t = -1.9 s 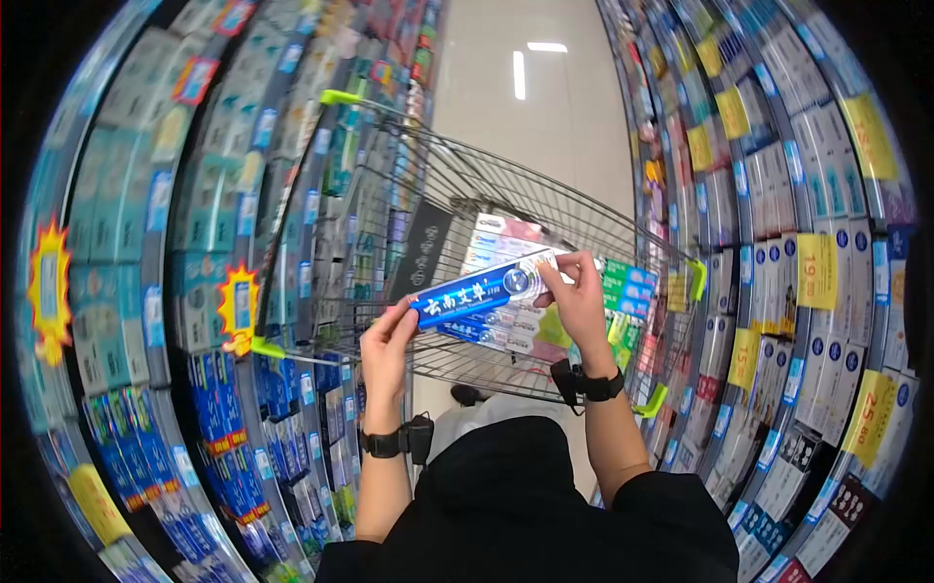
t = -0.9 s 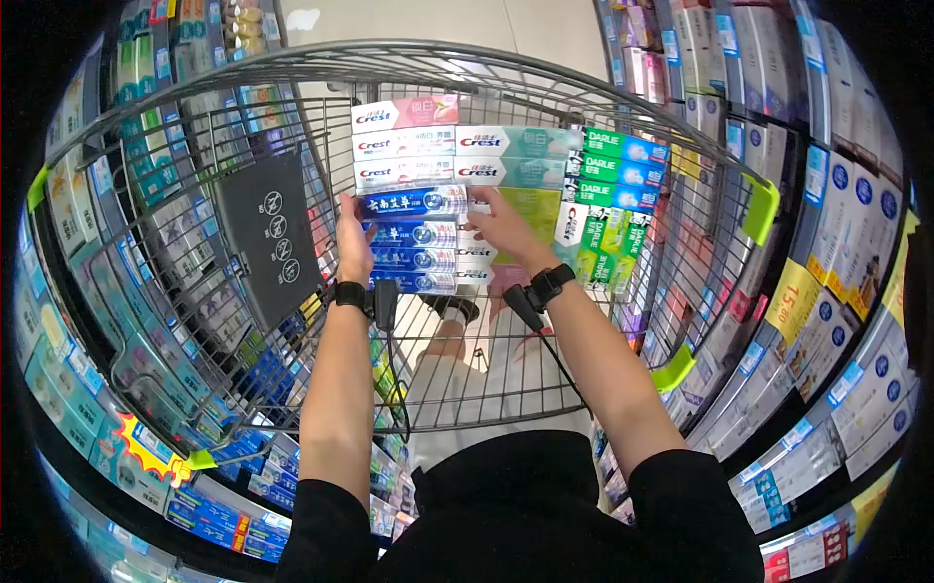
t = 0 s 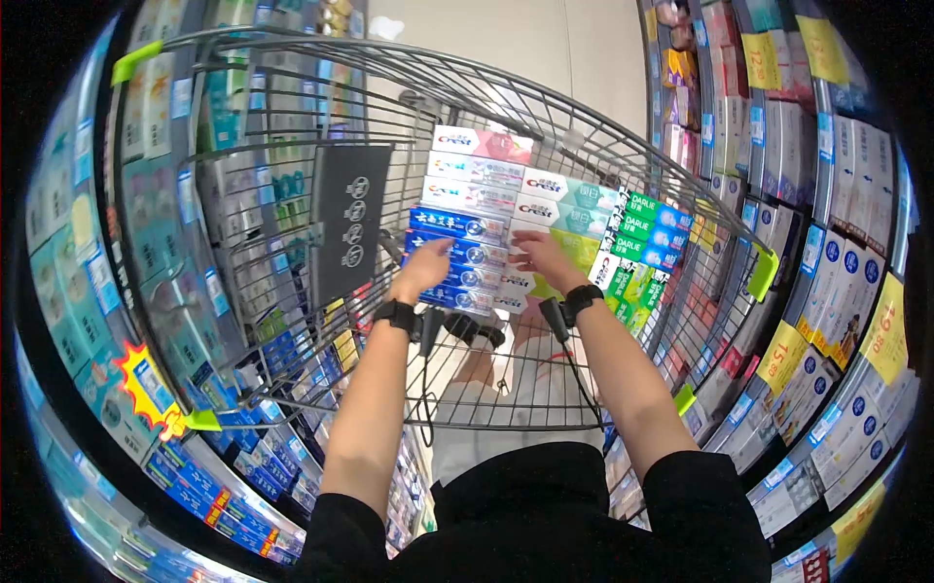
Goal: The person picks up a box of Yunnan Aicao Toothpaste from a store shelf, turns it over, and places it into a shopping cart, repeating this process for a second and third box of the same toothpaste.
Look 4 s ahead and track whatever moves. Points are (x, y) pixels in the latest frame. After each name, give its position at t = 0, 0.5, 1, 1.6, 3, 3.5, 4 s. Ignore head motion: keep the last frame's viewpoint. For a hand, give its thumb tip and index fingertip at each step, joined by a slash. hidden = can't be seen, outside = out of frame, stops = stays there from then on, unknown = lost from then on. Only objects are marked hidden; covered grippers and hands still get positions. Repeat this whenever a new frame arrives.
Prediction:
left hand: (444, 255)/(450, 241) (365, 445)/(363, 412) (357, 549)/(348, 536) outside outside outside outside
right hand: (520, 244)/(513, 236) (480, 322)/(466, 306) (318, 548)/(311, 538) outside outside outside outside

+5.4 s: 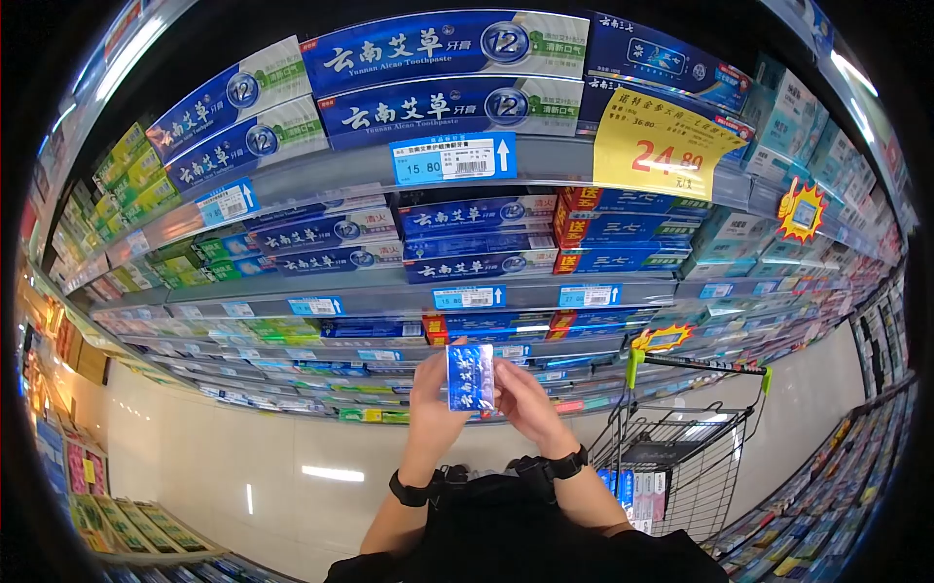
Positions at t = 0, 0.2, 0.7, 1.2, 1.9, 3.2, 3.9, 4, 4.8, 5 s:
blue Yunnan Aicao toothpaste box: (470, 377) (477, 379) (453, 353) (478, 349) (473, 359) (485, 375) (478, 343) (480, 343) (479, 351) (482, 340)
left hand: (488, 394)/(459, 350) (490, 395)/(466, 351) (428, 377)/(387, 334) (423, 367)/(393, 333) (464, 377)/(463, 348) (497, 394)/(467, 349) (426, 367)/(396, 331) (416, 362)/(397, 332) (395, 358)/(391, 340) (402, 359)/(394, 338)
right hand: (502, 367)/(482, 361) (499, 370)/(476, 366) (521, 360)/(507, 352) (568, 350)/(541, 325) (541, 375)/(526, 344) (498, 369)/(478, 365) (562, 344)/(552, 330) (561, 345)/(557, 327) (559, 353)/(555, 333) (561, 351)/(562, 324)

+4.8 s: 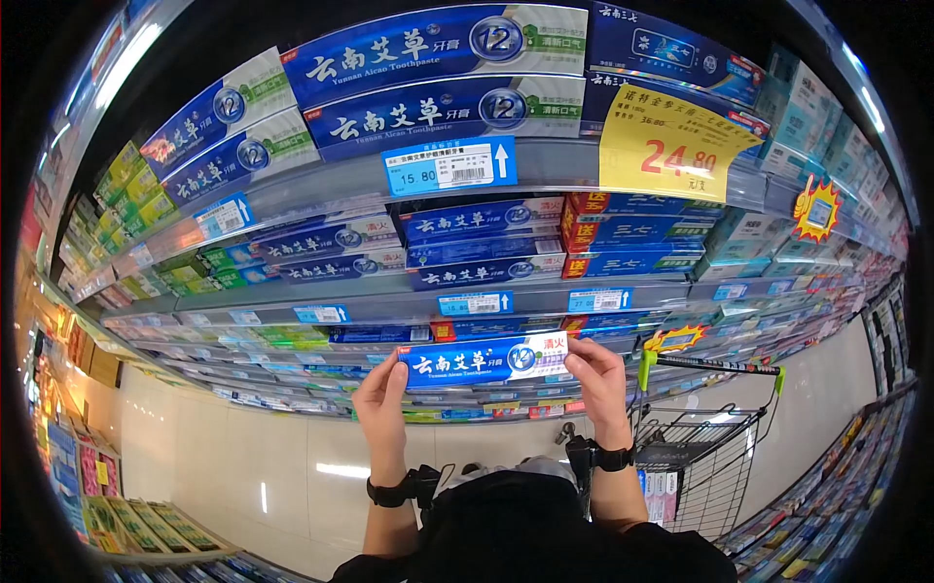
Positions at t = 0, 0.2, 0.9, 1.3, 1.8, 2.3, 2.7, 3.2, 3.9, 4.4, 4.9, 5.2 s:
blue Yunnan Aicao toothpaste box: (485, 360) (488, 350) (487, 354) (493, 363) (493, 353) (484, 357) (480, 363) (480, 379) (605, 432) (735, 509) (689, 510) (661, 501)
left hand: (399, 368)/(396, 349) (406, 370)/(398, 348) (406, 376)/(396, 358) (410, 389)/(400, 355) (397, 384)/(401, 365) (387, 373)/(404, 373) (378, 377)/(394, 373) (388, 387)/(394, 372) (534, 405)/(540, 385) (724, 483)/(724, 475) (694, 483)/(691, 483) (662, 478)/(659, 476)
right hand: (567, 362)/(564, 341) (569, 359)/(571, 332) (573, 366)/(574, 341) (574, 372)/(576, 335) (573, 364)/(575, 333) (567, 365)/(566, 341) (568, 376)/(568, 351) (562, 389)/(567, 368) (654, 466)/(665, 453) (741, 537)/(744, 533) (687, 536)/(686, 535) (657, 525)/(658, 523)

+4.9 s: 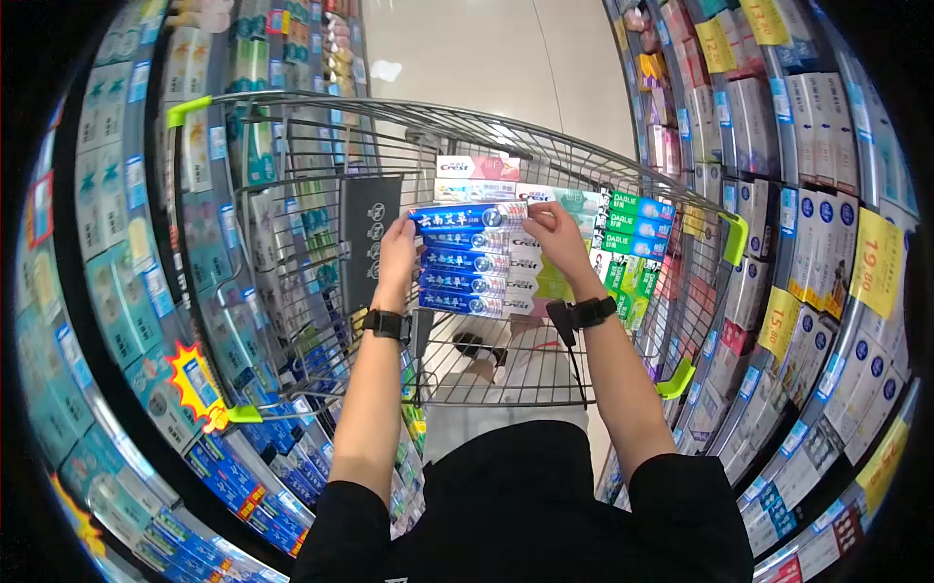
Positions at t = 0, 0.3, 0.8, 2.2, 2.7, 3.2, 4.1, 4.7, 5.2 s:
left hand: (409, 219)/(416, 210) (426, 224)/(427, 216) (444, 236)/(433, 217) (358, 528)/(349, 510) outside outside outside stops
right hand: (526, 223)/(529, 212) (509, 231)/(513, 215) (501, 233)/(508, 214) (345, 472)/(342, 464) (261, 577)/(251, 571) outside/(231, 575) outside outside outside

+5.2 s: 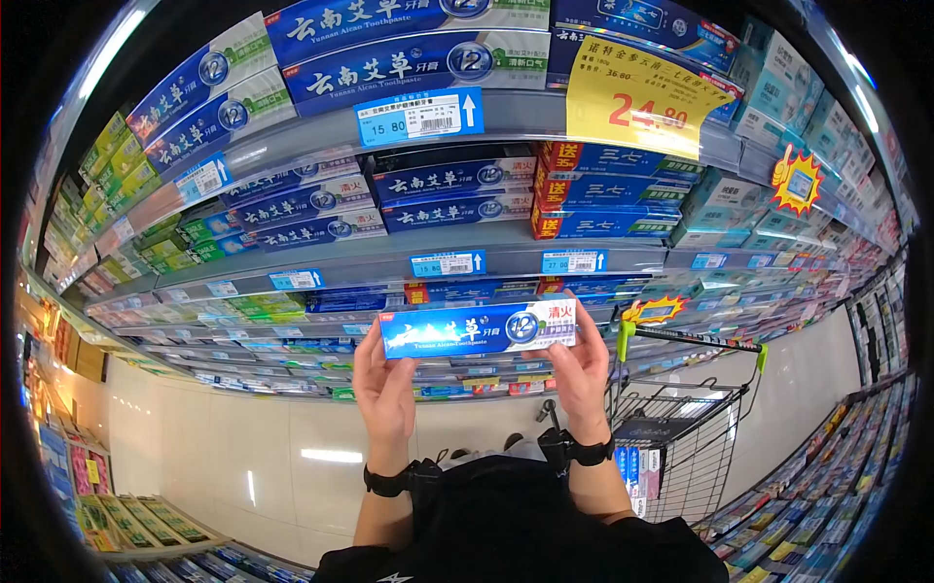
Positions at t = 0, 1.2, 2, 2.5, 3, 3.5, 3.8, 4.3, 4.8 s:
blue Yunnan Aicao toothpaste box: (479, 328) (487, 343) (488, 372) (463, 329) (470, 324) (476, 327) (462, 336) (475, 354) (453, 359)
left hand: (407, 361)/(377, 317) (471, 372)/(451, 327) (483, 377)/(467, 327) (421, 356)/(373, 313) (410, 352)/(384, 319) (420, 347)/(394, 314) (438, 355)/(429, 316) (461, 368)/(450, 326) (473, 373)/(441, 323)
right hand: (552, 344)/(569, 293) (540, 359)/(520, 329) (501, 345)/(481, 349) (533, 329)/(520, 318) (557, 337)/(542, 309) (539, 340)/(529, 318) (517, 351)/(514, 324) (516, 336)/(495, 322) (494, 347)/(473, 344)

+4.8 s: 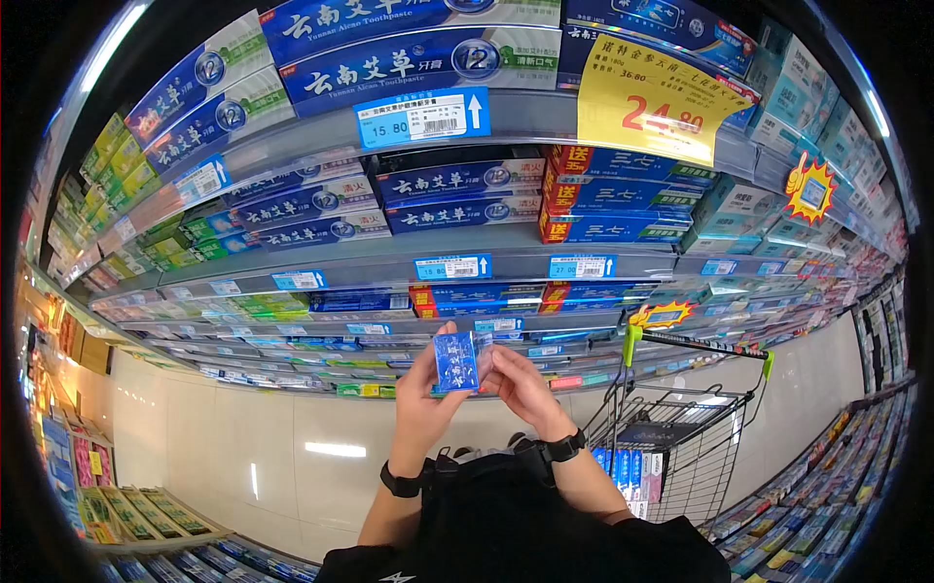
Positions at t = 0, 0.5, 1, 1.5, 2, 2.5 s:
blue Yunnan Aicao toothpaste box: (457, 363) (472, 349) (480, 328) (482, 328) (474, 330) (475, 338)
left hand: (476, 381)/(444, 329) (452, 378)/(430, 341) (403, 352)/(398, 331) (409, 351)/(404, 330) (397, 350)/(384, 323) (395, 359)/(383, 336)
right hand: (498, 352)/(477, 349) (513, 349)/(501, 341) (556, 331)/(555, 310) (562, 331)/(557, 314) (553, 338)/(556, 311) (564, 352)/(564, 323)

